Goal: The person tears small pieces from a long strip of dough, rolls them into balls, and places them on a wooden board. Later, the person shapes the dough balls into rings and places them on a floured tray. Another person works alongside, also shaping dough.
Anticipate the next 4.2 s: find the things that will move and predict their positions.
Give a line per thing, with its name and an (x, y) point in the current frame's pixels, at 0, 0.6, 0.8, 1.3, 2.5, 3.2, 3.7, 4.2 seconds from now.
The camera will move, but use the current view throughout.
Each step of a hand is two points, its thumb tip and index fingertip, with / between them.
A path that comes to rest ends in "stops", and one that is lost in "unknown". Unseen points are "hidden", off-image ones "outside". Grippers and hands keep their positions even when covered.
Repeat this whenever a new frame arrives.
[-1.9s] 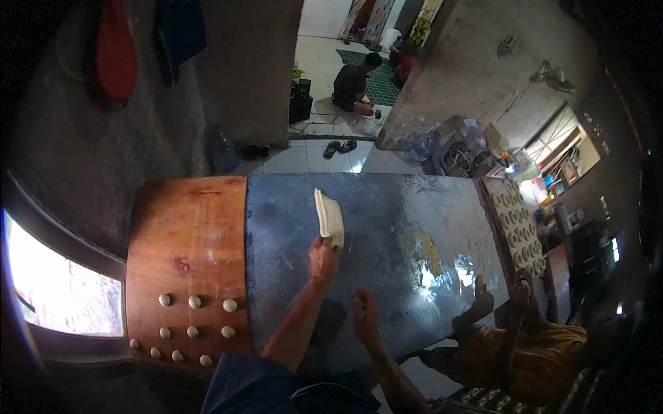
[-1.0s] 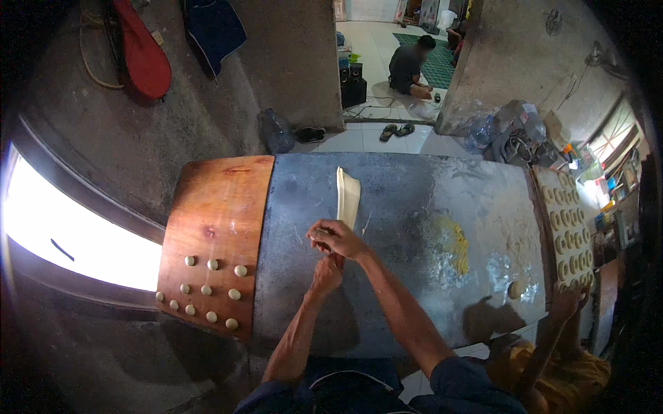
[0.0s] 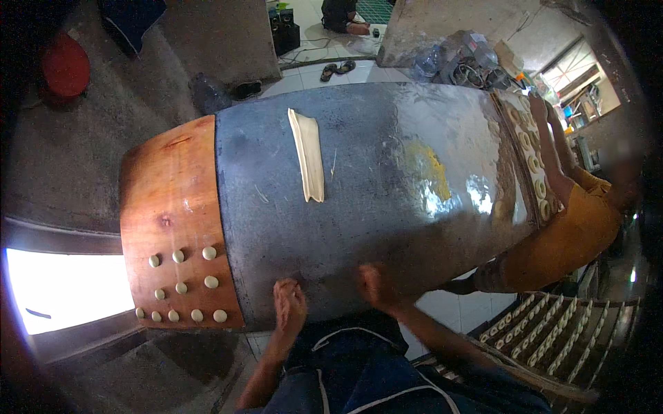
small dough ball: hidden (276, 297) (335, 300) (278, 297) hidden (197, 315) (143, 290) (143, 290)
small dough ball: hidden (377, 281) (362, 290) (373, 285) hidden (365, 272) (138, 267) (138, 267)
left hand: (288, 279)/(280, 274) (289, 293)/(281, 285) (341, 306)/(337, 290) (288, 293)/(280, 288) (271, 276)/(267, 274) (204, 319)/(186, 307) (154, 299)/(124, 296) (313, 203)/(300, 188)
right hand: (355, 270)/(366, 264) (372, 282)/(385, 263) (360, 292)/(367, 266) (369, 280)/(374, 272) (361, 262)/(365, 257) (356, 275)/(351, 263) (153, 280)/(135, 250) (347, 269)/(364, 248)

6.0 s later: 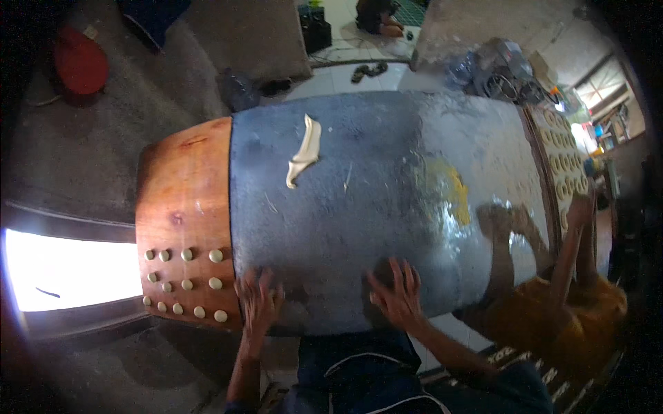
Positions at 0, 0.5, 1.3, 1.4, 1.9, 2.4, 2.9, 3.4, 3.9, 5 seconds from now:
small dough ball: hidden hidden (281, 302) (273, 285) (275, 289) (276, 292) (278, 296) (276, 303) (274, 309) (284, 289)
small dough ball: hidden hidden hidden hidden hidden hidden (388, 294) (310, 174) (350, 302) hidden
left hand: (276, 288)/(267, 274) (281, 266)/(270, 256) (284, 298)/(277, 293) (275, 278)/(264, 273) (312, 273)/(303, 272) (284, 280)/(277, 278) (291, 301)/(273, 286) (294, 197)/(293, 186) (279, 308)/(272, 300) (284, 293)/(288, 281)
right hand: (375, 292)/(376, 272) (351, 280)/(355, 274) (358, 298)/(362, 288) (363, 292)/(372, 278) (351, 277)/(357, 268) (374, 280)/(380, 270) (381, 295)/(385, 284) (309, 181)/(309, 170) (341, 314)/(339, 302) (317, 292)/(311, 277)

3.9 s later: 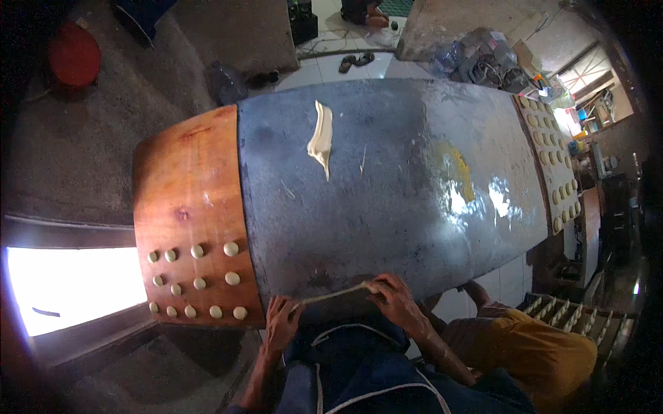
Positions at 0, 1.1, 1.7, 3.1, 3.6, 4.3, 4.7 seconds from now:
small dough ball: (297, 303) (307, 280) hidden hidden (181, 306) (148, 284) (148, 284)
small dough ball: (371, 287) hidden hidden hidden (352, 256) (144, 264) (144, 264)
left hand: (302, 301)/(294, 295) (306, 286)/(311, 272) (306, 253)/(297, 247) (305, 280)/(299, 274) (187, 311)/(166, 297) (164, 318)/(155, 311) (163, 320)/(154, 312)
right hand: (365, 299)/(362, 288) (338, 280)/(331, 266) (382, 270)/(389, 260) (390, 259)/(395, 254) (348, 267)/(342, 254) (282, 224)/(295, 201) (301, 113)/(331, 97)

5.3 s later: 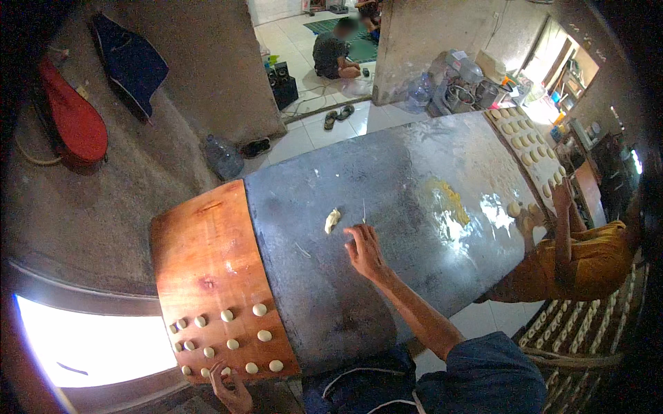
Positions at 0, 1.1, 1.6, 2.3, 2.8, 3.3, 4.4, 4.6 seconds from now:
left hand: (232, 371)/(222, 362) (369, 334)/(361, 328) (352, 312)/(351, 305) (316, 328)/(311, 323) (285, 349)/(279, 345) (247, 359)/(243, 354) (414, 402)/(427, 391) (438, 394)/(448, 388)
right hand: (348, 237)/(342, 225) (398, 328)/(391, 313) (412, 302)/(414, 292) (420, 283)/(424, 279) (428, 289)/(433, 280) (447, 291)/(448, 283) (383, 387)/(384, 375) (395, 398)/(396, 384)

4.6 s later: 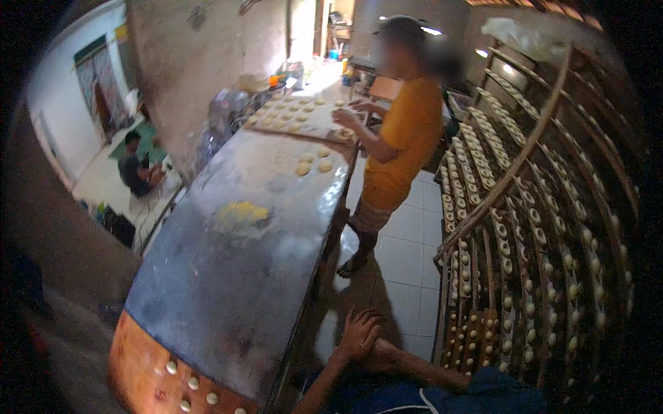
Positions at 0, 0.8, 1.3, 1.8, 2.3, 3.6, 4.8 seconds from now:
left hand: (378, 327)/(382, 316) (380, 269)/(377, 268) (396, 199)/(393, 201) (387, 169)/(386, 172) (364, 154)/(364, 157) (255, 79)/(248, 82) (256, 110)/(251, 121)
right hand: (351, 362)/(342, 353) (463, 233)/(464, 230) (448, 199)/(447, 198) (435, 162)/(434, 162) (392, 131)/(393, 132) (248, 89)/(244, 98) (263, 152)/(261, 162)

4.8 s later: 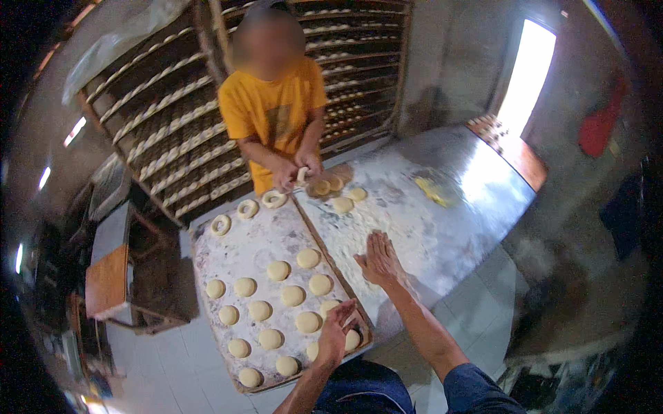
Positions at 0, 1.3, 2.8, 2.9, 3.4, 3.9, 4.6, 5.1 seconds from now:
round dough piece: (350, 339) (353, 346) (389, 287) (379, 291) (369, 314) (360, 336) (342, 335) (342, 335)
round dough piece: (314, 351) (322, 351) (366, 269) stops
round dough piece: (308, 322) (308, 322) (308, 322) (308, 322) (308, 322) (308, 322) (302, 321) (338, 284)
round dough piece: (330, 308) (330, 308) (330, 308) (330, 308) (330, 308) (330, 308) (328, 315) (383, 249)
left hand: (327, 309)/(346, 301) (330, 348)/(315, 346) (369, 284)/(375, 284) (368, 291)/(370, 295) (351, 311)/(356, 309) (349, 334)/(346, 334) (317, 330)/(304, 326) (344, 285)/(331, 284)
right hand: (356, 256)/(371, 235) (355, 346)/(341, 335) (384, 260)/(377, 278) (375, 275)/(371, 287) (364, 297)/(364, 309) (363, 337)/(354, 330) (331, 317)/(320, 306) (383, 246)/(385, 236)

